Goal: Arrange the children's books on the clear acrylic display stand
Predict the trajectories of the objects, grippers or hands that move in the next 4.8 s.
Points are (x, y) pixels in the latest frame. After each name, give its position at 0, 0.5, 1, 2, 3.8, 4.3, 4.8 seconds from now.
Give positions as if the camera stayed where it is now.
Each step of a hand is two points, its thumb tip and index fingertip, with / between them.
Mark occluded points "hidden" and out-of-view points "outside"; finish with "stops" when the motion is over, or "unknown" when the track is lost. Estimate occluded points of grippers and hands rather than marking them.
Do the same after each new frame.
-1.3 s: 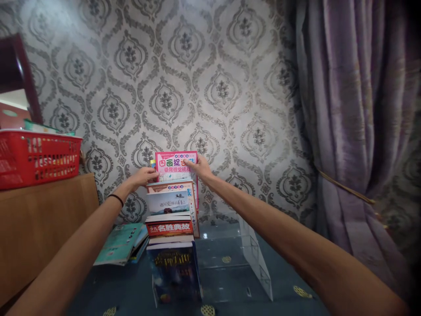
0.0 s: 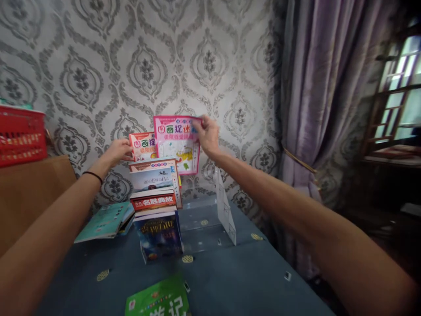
pink hidden-picture book: (187, 154) (208, 159) (205, 161) (202, 177) (200, 181) (200, 181) (205, 180)
orange hidden-picture book: (145, 147) (158, 152) (157, 152) (156, 149) (150, 150) (158, 150) (158, 150)
left hand: (137, 149)/(134, 147) (140, 152)/(140, 149) (138, 152)/(139, 150) (140, 152)/(137, 150) (143, 163)/(143, 160) (132, 151)/(131, 154) (150, 165)/(147, 168)

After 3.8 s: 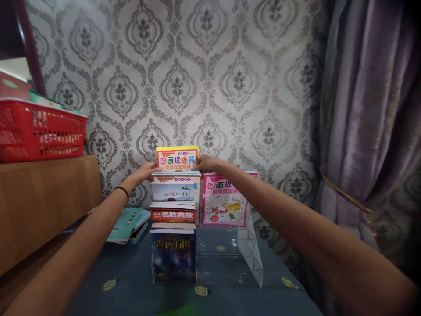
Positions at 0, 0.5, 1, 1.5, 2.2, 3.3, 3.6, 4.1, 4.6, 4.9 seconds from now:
pink hidden-picture book: (227, 199) (227, 199) (232, 201) (232, 197) (251, 178) (229, 172) (205, 177) (196, 177) (188, 177) (185, 176)
orange hidden-picture book: (178, 162) (189, 163) stops
left hand: (166, 172)/(165, 169) (157, 159)/(155, 161) (174, 176)/(169, 178) (176, 176)/(174, 171) (168, 186)/(171, 170) (165, 187)/(165, 181) (167, 189)/(171, 178) (165, 188)/(165, 178) (164, 187)/(161, 181) (165, 188)/(160, 181)
right hand: (187, 174)/(194, 170) (211, 185)/(213, 180) (249, 186)/(249, 182) (246, 193)/(243, 195) (264, 177)/(258, 176) (243, 170)/(238, 173) (219, 173)/(214, 178) unknown

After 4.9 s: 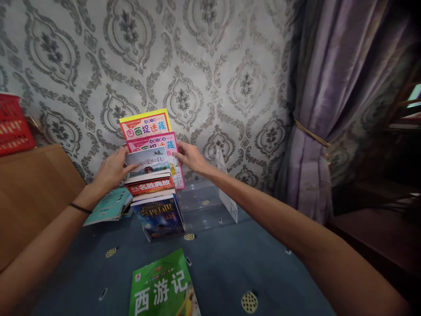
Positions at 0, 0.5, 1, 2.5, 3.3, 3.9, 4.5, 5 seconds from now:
left hand: (138, 163)/(133, 157) (137, 168)/(128, 156) (136, 166)/(126, 150) (137, 170)/(131, 161) (139, 170)/(137, 158) (119, 138)/(129, 146) (132, 142)/(137, 140) (111, 162)/(118, 166)
right hand: (173, 153)/(175, 154) (172, 162)/(178, 168) (175, 170)/(178, 173) (176, 173)/(180, 177) (177, 176)/(179, 176) (183, 148)/(180, 152) (175, 151)/(171, 153) (182, 168)/(180, 166)

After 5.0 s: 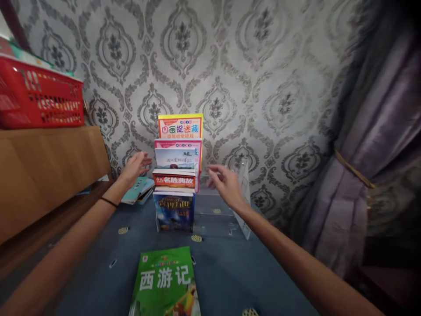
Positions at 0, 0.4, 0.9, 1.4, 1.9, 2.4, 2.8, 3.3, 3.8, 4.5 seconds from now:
left hand: (145, 150)/(148, 155) (139, 206)/(144, 203) (155, 189)/(156, 177) unknown
right hand: (209, 171)/(205, 168) (200, 219)/(196, 215) (186, 195)/(193, 178) (185, 188)/(192, 174) (184, 189)/(192, 175) (183, 193)/(188, 185) (180, 197)/(191, 184) (184, 199)/(192, 189) (183, 195)/(194, 179) (186, 194)/(192, 180)

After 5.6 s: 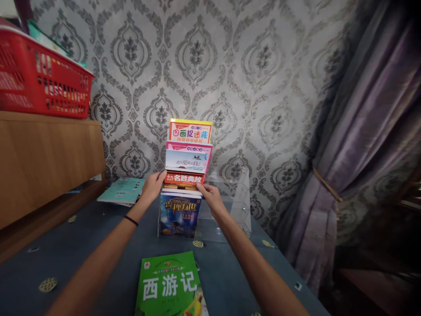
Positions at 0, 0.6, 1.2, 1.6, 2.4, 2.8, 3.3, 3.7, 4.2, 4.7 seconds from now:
left hand: (165, 172)/(163, 183) (167, 171)/(168, 163) (169, 168)/(168, 158) (170, 162)/(167, 149) (175, 157)/(174, 146) (176, 150)/(175, 146) (175, 143)/(167, 148) (175, 139)/(171, 148) (173, 140)/(170, 149) (170, 154)/(165, 157)
right hand: (196, 182)/(193, 190) (197, 181)/(193, 191) (197, 179)/(199, 175) (196, 175)/(201, 167) (201, 166)/(201, 162) (209, 156)/(204, 158) (205, 150)/(207, 159) (204, 149)/(207, 161) (206, 154)/(207, 154) (206, 160)/(204, 161)

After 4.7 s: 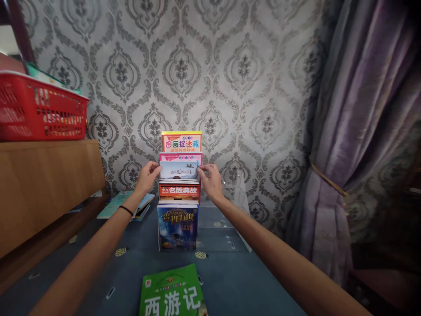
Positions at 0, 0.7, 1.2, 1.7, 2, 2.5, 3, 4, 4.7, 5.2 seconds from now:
pink hidden-picture book: (181, 158) (181, 158) (181, 158) (181, 158) (181, 158) (181, 158) (181, 158) (181, 158) (183, 168) (182, 169)
pale blue book with guitar-playing boy: (179, 170) (179, 169) (178, 170) (178, 171) (177, 168) (199, 147) (229, 151) (236, 161) (232, 168) hidden
left hand: (162, 167)/(158, 170) (162, 169)/(159, 171) (158, 171)/(157, 172) (165, 186)/(170, 181) (164, 186)/(171, 182) (164, 185)/(170, 182) (165, 185)/(168, 180) (164, 167)/(167, 167) (163, 169)/(159, 161) (165, 167)/(164, 165)
right hand: (198, 169)/(197, 170) (195, 171)/(195, 171) (191, 170)/(193, 171) (184, 166)/(195, 170) (187, 160)/(199, 165) (220, 125)/(226, 134) (258, 123)/(264, 134) (263, 140)/(266, 150) (249, 150)/(256, 159) unknown

